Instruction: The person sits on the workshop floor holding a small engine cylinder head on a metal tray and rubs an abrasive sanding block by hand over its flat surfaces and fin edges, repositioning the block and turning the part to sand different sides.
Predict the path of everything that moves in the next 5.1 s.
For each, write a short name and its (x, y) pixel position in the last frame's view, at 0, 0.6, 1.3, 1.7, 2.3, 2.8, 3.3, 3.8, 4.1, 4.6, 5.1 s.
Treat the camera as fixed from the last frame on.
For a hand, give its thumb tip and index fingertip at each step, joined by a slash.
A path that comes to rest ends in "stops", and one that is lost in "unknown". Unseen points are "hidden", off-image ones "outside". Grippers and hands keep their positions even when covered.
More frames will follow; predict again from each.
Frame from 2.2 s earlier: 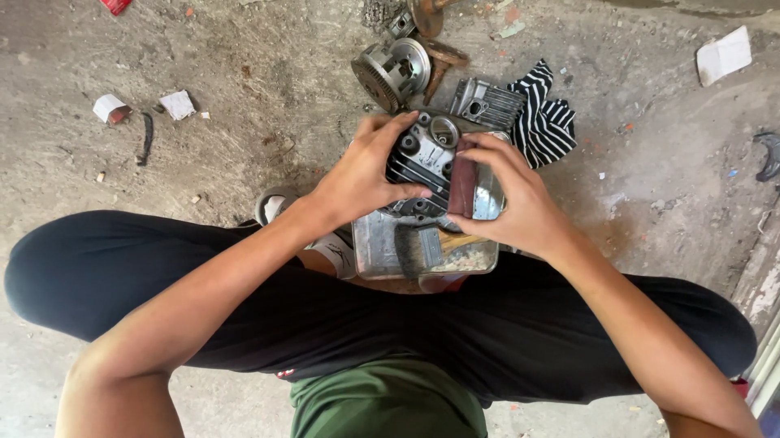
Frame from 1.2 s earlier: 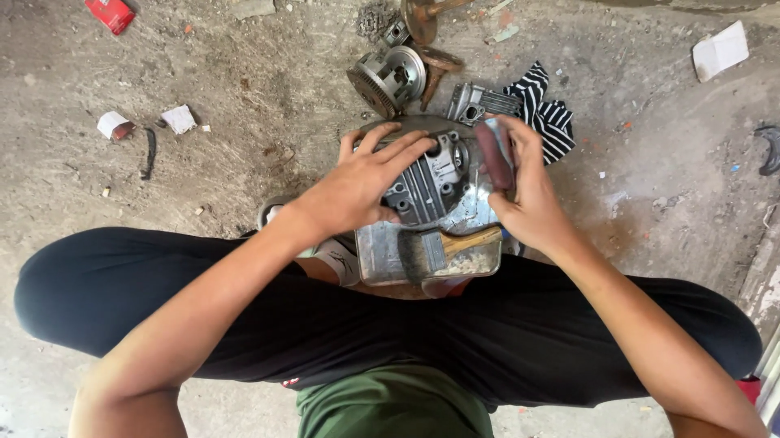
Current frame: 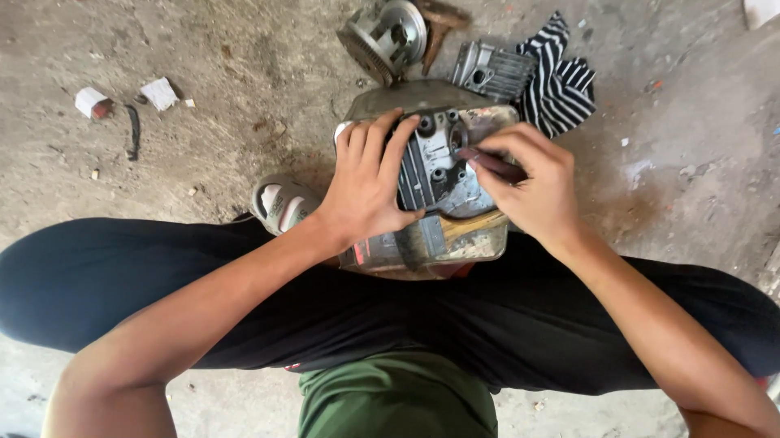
reddish-brown sanding block: (490, 163) (488, 166) (476, 158) (476, 156) (475, 159) (480, 176) (482, 147) (479, 160) (472, 163) (478, 178) (484, 170)
right hand: (477, 161)/(482, 147) (470, 164)/(472, 160) (466, 151)/(473, 134) (466, 140)/(474, 130) (467, 139)/(474, 131) (467, 155)/(476, 150) (477, 124)/(491, 116) (471, 145)/(478, 137) (466, 144)/(472, 139) (466, 164)/(472, 155) (475, 156)/(479, 147)

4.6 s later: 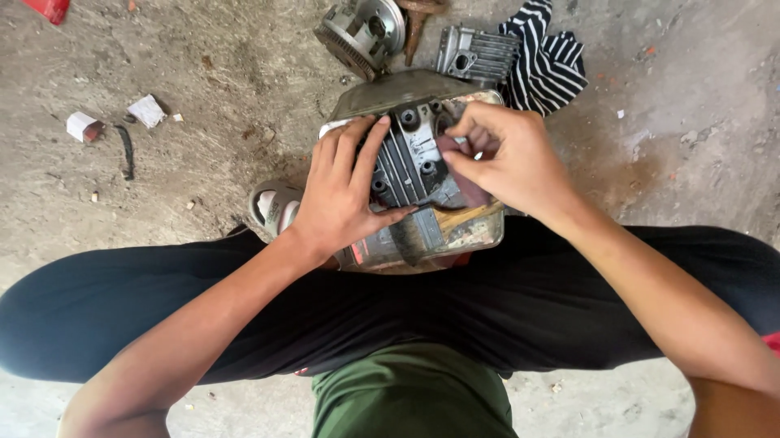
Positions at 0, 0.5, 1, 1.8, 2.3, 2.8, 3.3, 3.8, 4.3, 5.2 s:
reddish-brown sanding block: (463, 170) (469, 162) (455, 153) (451, 171) (457, 148) (450, 170) (462, 143) (443, 172) (458, 143) (458, 147)
right hand: (450, 157)/(455, 147) (458, 148)/(461, 139) (432, 155)/(430, 145) (449, 142)/(457, 135) (467, 112)/(480, 106) (449, 142)/(465, 135) (477, 111)/(490, 108) (450, 141)/(464, 135) (473, 107)/(495, 110) (467, 123)/(484, 126)

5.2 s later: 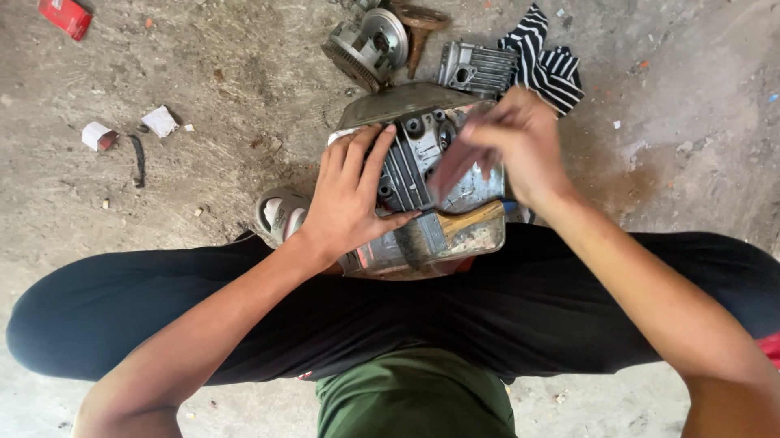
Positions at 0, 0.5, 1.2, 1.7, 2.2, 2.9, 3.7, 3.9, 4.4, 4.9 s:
reddish-brown sanding block: (459, 156) (444, 180) (449, 175) (460, 146) (471, 132) (477, 135) (464, 150) (458, 171) (464, 156) (455, 167)
right hand: (468, 132)/(485, 136) (450, 150)/(468, 146) (456, 142)/(474, 142) (480, 111)/(502, 112) (491, 101)/(509, 101) (494, 103)/(516, 99) (457, 140)/(459, 117) (453, 163)/(452, 149) (455, 145)/(458, 145) (446, 154)/(451, 150)

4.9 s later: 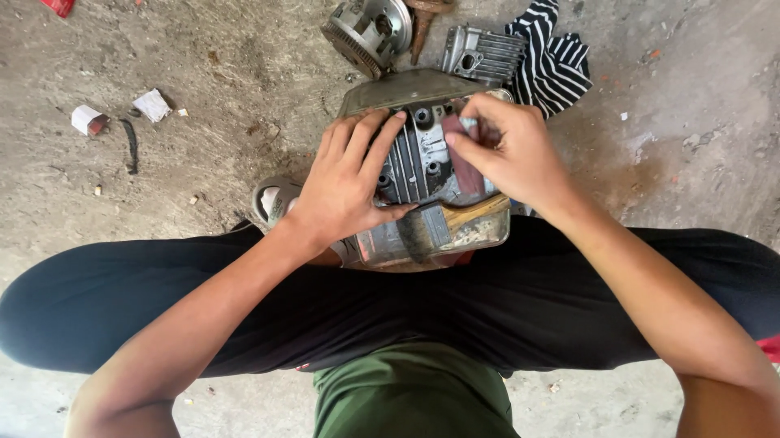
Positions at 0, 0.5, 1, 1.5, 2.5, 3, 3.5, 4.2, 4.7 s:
reddish-brown sanding block: (462, 155) (464, 146) (459, 141) (473, 126) (464, 127) (465, 152) (482, 119) (464, 111) (444, 133)
right hand: (453, 140)/(458, 137) (461, 133)/(458, 134) (455, 135)/(473, 113) (476, 126)/(475, 95) (462, 119)/(475, 102) (458, 151)/(474, 133) (481, 113)/(496, 95) (458, 113)/(454, 94) (451, 131)/(444, 118)

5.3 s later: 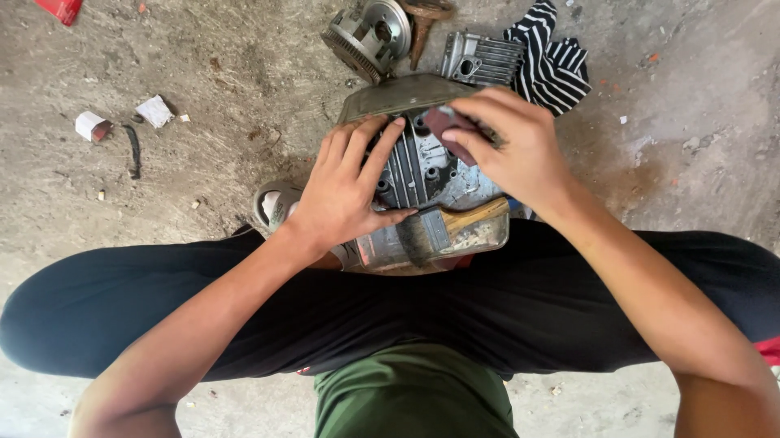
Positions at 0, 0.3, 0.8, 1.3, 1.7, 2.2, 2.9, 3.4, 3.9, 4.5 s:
finned metal cylinder head: (408, 161) (409, 161) (410, 160) (409, 162) (409, 161) (410, 162) (409, 161) (402, 166) (393, 158) (380, 145)
reddish-brown sanding block: (452, 133) (452, 142) (467, 123) (463, 151) (458, 129) (478, 116) (477, 123) (458, 136) (463, 162) (457, 155)
left hand: (406, 216)/(397, 120) (406, 217)/(397, 118) (407, 217)/(398, 119) (407, 217)/(398, 121) (407, 214)/(398, 120) (408, 219)/(399, 121) (408, 217)/(397, 121) (400, 217)/(379, 117) (372, 201)/(392, 114) (366, 172)/(392, 112)
right hand: (448, 135)/(449, 110) (448, 142)/(450, 114) (463, 118)/(468, 99) (456, 148)/(461, 133) (448, 139)/(453, 124) (475, 117)/(478, 99) (477, 115)/(484, 102) (449, 143)/(447, 113) (451, 170)/(442, 148) (455, 159)/(454, 134)

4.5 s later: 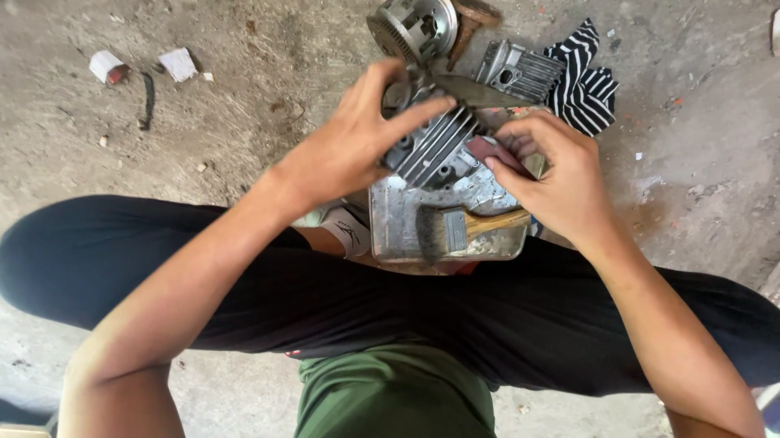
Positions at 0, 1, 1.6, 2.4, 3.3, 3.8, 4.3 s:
finned metal cylinder head: (427, 134) (437, 124) stops
left hand: (403, 159)/(450, 102) (438, 195)/(441, 85) stops
right hand: (494, 161)/(499, 136) (493, 166)/(500, 145) (487, 145)/(490, 135) (483, 144)/(492, 141) (485, 147)/(494, 140) (485, 155)/(491, 134) (496, 160)/(499, 132)

